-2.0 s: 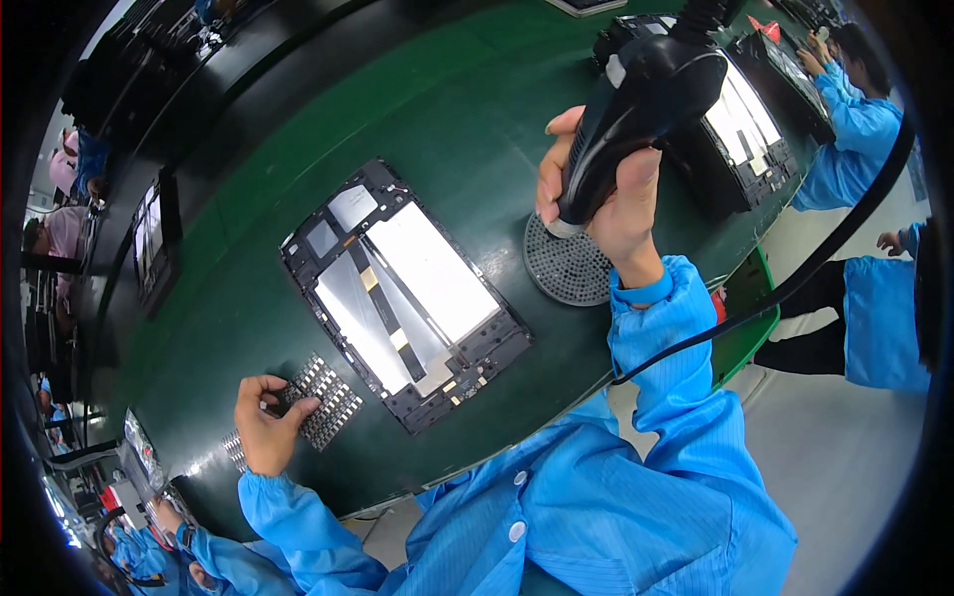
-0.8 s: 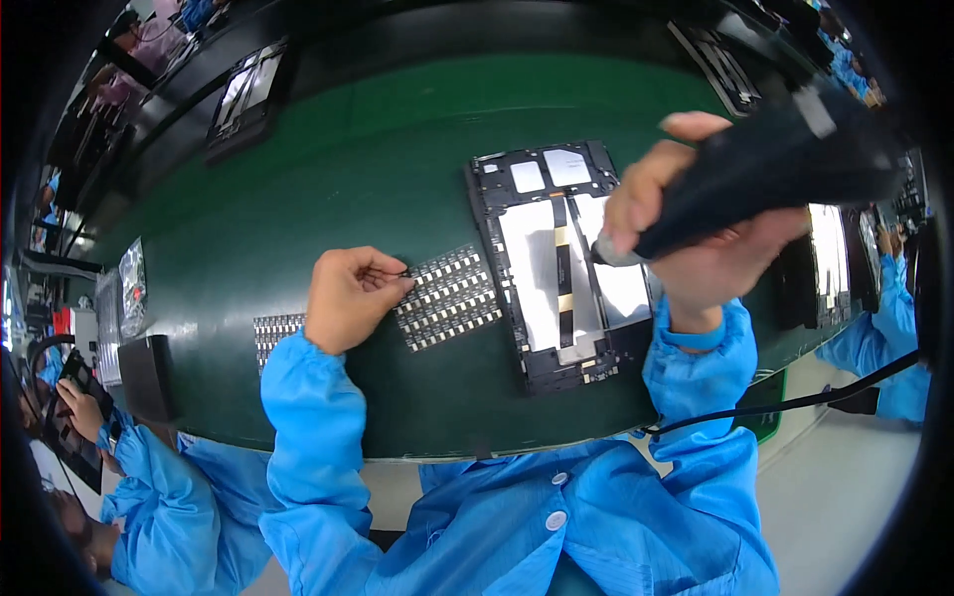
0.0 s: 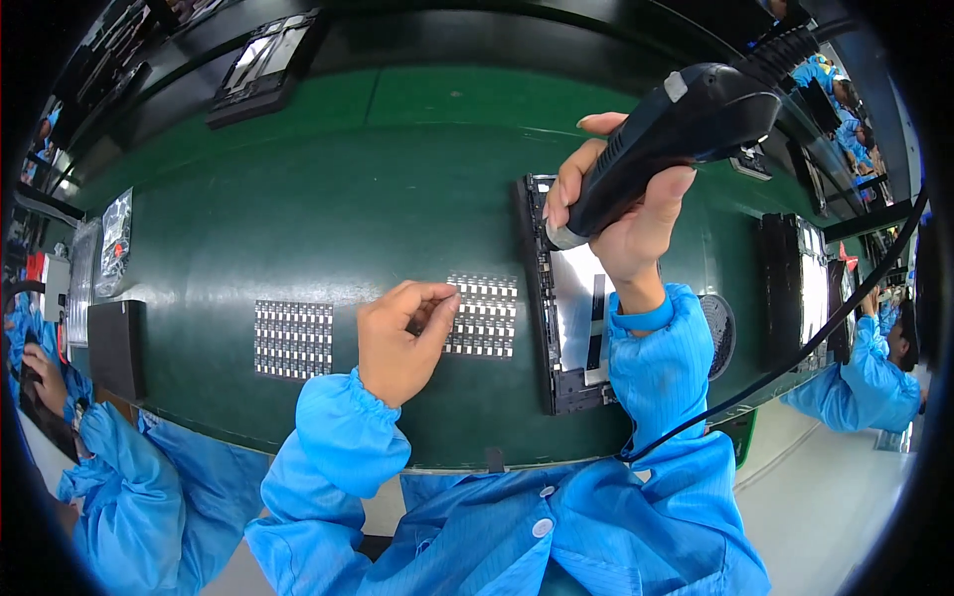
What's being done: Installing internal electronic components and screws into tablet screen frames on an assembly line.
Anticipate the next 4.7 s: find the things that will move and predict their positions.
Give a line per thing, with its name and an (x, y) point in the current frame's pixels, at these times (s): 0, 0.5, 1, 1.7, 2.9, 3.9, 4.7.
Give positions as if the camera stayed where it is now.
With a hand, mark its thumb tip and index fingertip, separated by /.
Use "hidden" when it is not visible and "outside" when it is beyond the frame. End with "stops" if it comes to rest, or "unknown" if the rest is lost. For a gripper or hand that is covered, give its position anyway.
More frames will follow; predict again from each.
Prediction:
black electric screwdriver: (663, 142) (659, 149) (667, 147) (629, 458) (836, 318) (792, 299) (809, 306)
tablet screen frame: (578, 298) (578, 298) (574, 300) (366, 48) stops
tablet screen frame: (806, 289) (806, 289) (806, 289) (806, 289) (677, 187) (583, 314) (583, 314)
panel of small circuit boards: (477, 316) (438, 309) (416, 295) stops
left hand: (451, 304)/(449, 291) (411, 298)/(417, 287) (578, 419)/(592, 387) (695, 227)/(713, 189) (643, 232)/(712, 212) (526, 326)/(530, 313) (537, 277)/(530, 274)
right hand: (701, 184)/(578, 119) (681, 197)/(563, 137) (705, 187)/(589, 121) (655, 505)/(595, 478) (789, 341)/(796, 314) (730, 286)/(750, 273) (723, 296)/(760, 248)

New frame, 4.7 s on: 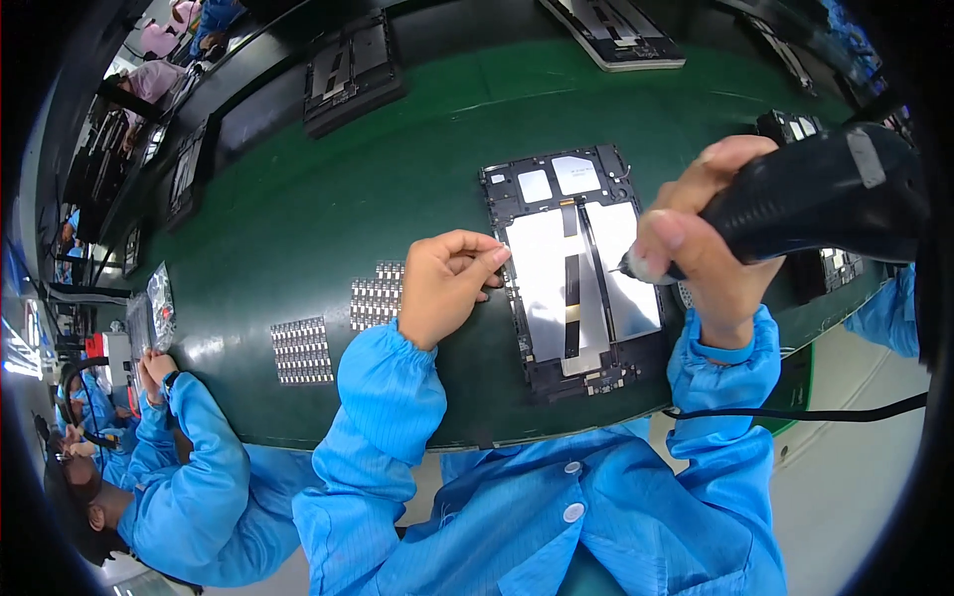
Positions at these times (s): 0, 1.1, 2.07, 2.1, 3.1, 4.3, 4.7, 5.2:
black electric screwdriver: (790, 201) (582, 120) (637, 129) (680, 128) (797, 211) (827, 231) (651, 118) (638, 113)
panel of small circuit boards: (382, 297) (382, 297) (398, 299) (401, 299) (419, 316) (440, 303) (407, 285) (402, 288)
left hand: (502, 250)/(499, 249) (507, 245)/(502, 246) (403, 284)/(396, 243) (402, 292)/(394, 247) (394, 314)/(380, 282) (444, 309)/(440, 302) (410, 270)/(407, 258) (410, 270)/(408, 258)
right hand: (654, 218)/(694, 143) (456, 200)/(476, 143) (491, 203)/(509, 123) (512, 194)/(535, 103) (712, 209)/(740, 187) (733, 209)/(778, 159) (508, 183)/(530, 140) (504, 178)/(527, 129)

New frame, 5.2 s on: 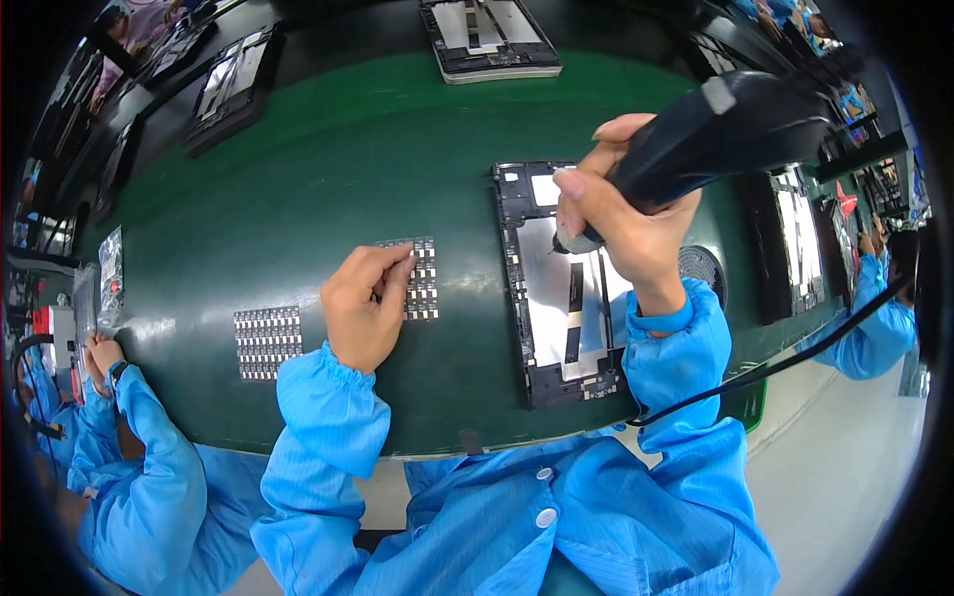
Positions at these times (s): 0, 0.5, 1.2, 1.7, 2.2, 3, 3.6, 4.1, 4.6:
black electric screwdriver: (698, 146) (622, 103) (614, 113) (613, 115) (685, 105) (602, 240) (600, 252) (638, 208) (818, 241)
tablet screen frame: (566, 283) (566, 283) (566, 283) (566, 283) (553, 278) (521, 48) (443, 41) stops
tablet screen frame with pale edge: (489, 36) (489, 36) (489, 36) (489, 36) (489, 36) (489, 36) (346, 27) (337, 48) (544, 253)
panel of small circuit boards: (400, 280) (393, 271) (385, 269) (376, 269) stops
left hand: (407, 261)/(406, 248) (384, 254)/(388, 244) (361, 258)/(379, 244) (387, 268)/(397, 249) (562, 411)/(573, 378) (536, 90)/(540, 67) (302, 70)/(310, 39) (246, 85)/(242, 61) (531, 382)/(550, 328)
right hand: (558, 178)/(587, 135) (493, 159)/(518, 115) (476, 186)/(498, 138) (480, 184)/(499, 134) (528, 155)/(557, 106) (618, 308)/(593, 269) (620, 312)/(584, 265) (649, 267)/(622, 244) (826, 275)/(764, 203)

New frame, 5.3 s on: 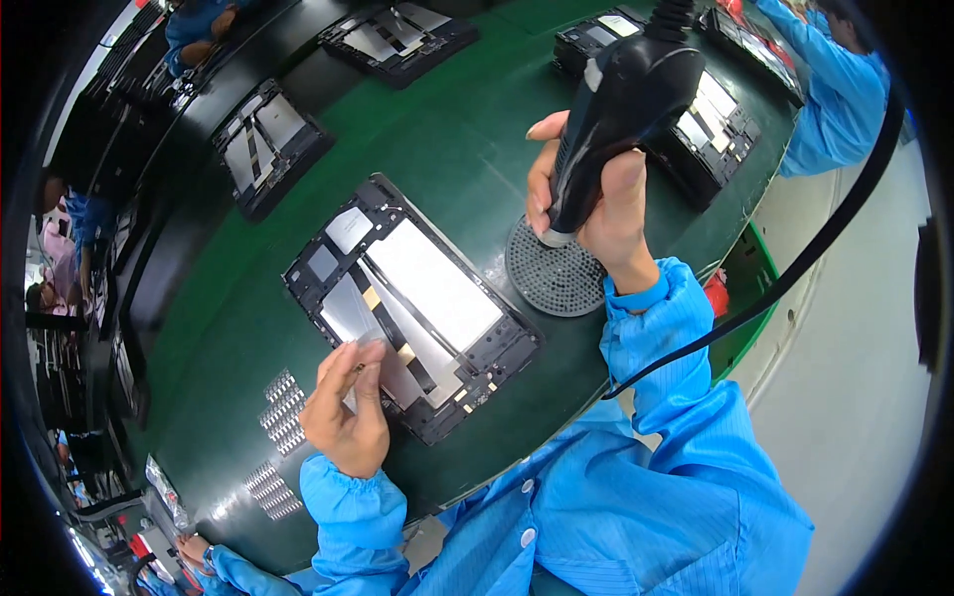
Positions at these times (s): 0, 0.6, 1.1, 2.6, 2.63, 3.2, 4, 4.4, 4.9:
black electric screwdriver: (614, 122) (653, 145) (272, 271) (209, 292) (221, 277) (281, 196) (595, 105) (593, 111) (619, 97)
panel of small circuit boards: (286, 413) (286, 413) (286, 413) (286, 413) (286, 413) (286, 413) (307, 411) stops
left hand: (371, 370)/(365, 351) (342, 379)/(334, 373) (338, 323)/(337, 323) (343, 318)/(343, 324) (343, 318)/(342, 324) (321, 361)/(306, 337) (290, 405)/(282, 390) (292, 398)/(279, 389) (290, 401)/(279, 404)
right hand: (638, 159)/(534, 134) (752, 199)/(562, 103) (356, 345)/(232, 239) (217, 361)/(221, 307) (233, 357)/(224, 309) (268, 330)/(239, 238) (487, 169)/(505, 121) (480, 175)/(508, 138) (487, 164)/(507, 117)

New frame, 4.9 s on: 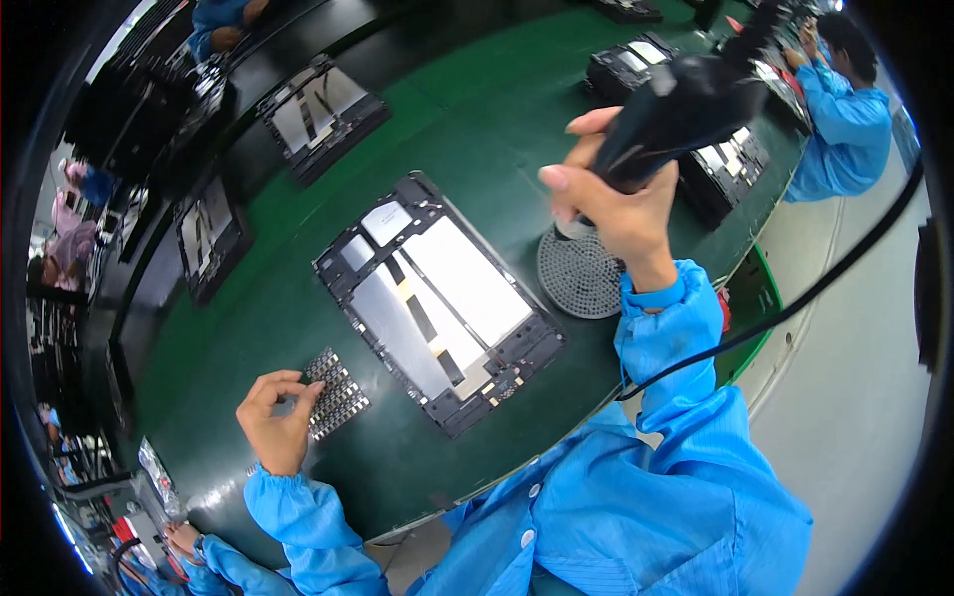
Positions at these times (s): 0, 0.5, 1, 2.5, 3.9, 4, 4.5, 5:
black electric screwdriver: (663, 127) (341, 169) (288, 191) (512, 274) (593, 116) (668, 113) (683, 148) (671, 140)
tablet screen frame with pale edge: (438, 301) (438, 301) (438, 301) (448, 184) (318, 126) stops
tablet screen frame: (320, 116) (320, 116) (320, 116) (320, 116) (262, 247) (329, 280) (446, 291) (466, 275)
panel of small circuit boards: (328, 393) (313, 384) stops
left hand: (312, 386)/(300, 389) (306, 364)/(298, 360) (297, 361)/(293, 358) (403, 301)/(395, 254) (202, 334)/(186, 306) (269, 367)/(246, 344) (489, 407)/(480, 383) (523, 402)/(527, 389)
right hand: (548, 171)/(567, 132) (281, 280)/(281, 227) (265, 290)/(265, 247) (434, 400)/(417, 331) (515, 235)/(527, 185) (561, 186)/(580, 148) (583, 196)/(604, 160) (578, 186)/(599, 150)

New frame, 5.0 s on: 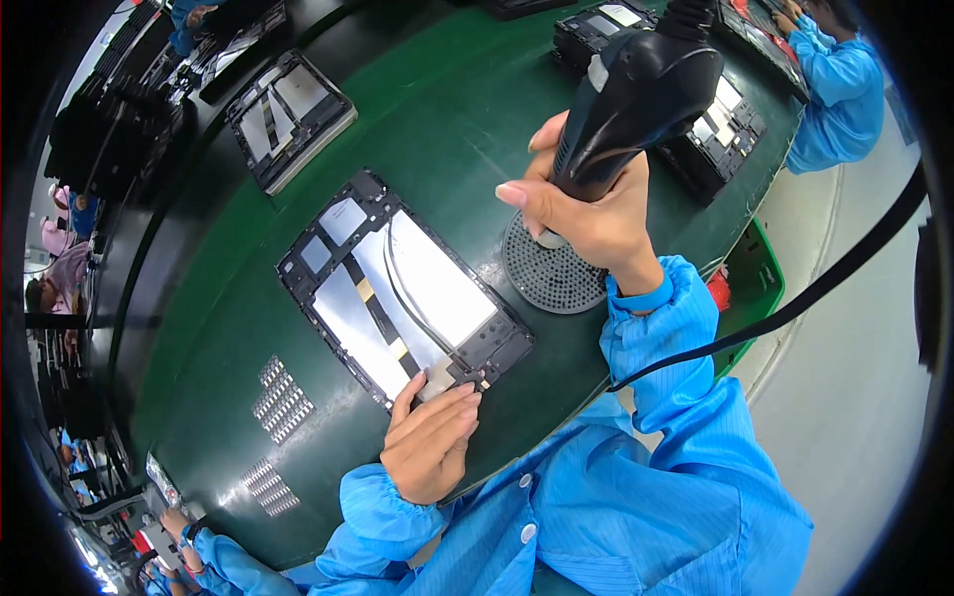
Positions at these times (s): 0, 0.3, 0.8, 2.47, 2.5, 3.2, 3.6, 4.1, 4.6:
black electric screwdriver: (626, 119) (641, 118) (616, 115) (218, 252) (217, 253) (216, 266) (634, 181) (609, 164) (607, 170)
tablet screen frame: (404, 292) (416, 287) (392, 318) stops
panel of small circuit boards: (280, 401) (280, 401) (280, 401) (280, 401) (280, 401) (288, 394) (294, 394) (299, 399) (281, 398)
left hand: (474, 423)/(473, 413) (434, 412)/(429, 406) (348, 397)/(340, 391) (325, 323)/(327, 324) (324, 323)/(327, 324) (281, 390)/(262, 372) (282, 376)/(270, 365) (303, 389)/(293, 392) (320, 388)/(312, 389)
right hand: (507, 190)/(532, 142) (520, 191)/(550, 143) (499, 195)/(526, 148) (227, 340)/(212, 301) (228, 340)/(210, 302) (234, 349)/(195, 260) (489, 260)/(508, 171) (476, 246)/(496, 195) (477, 253)/(493, 194)

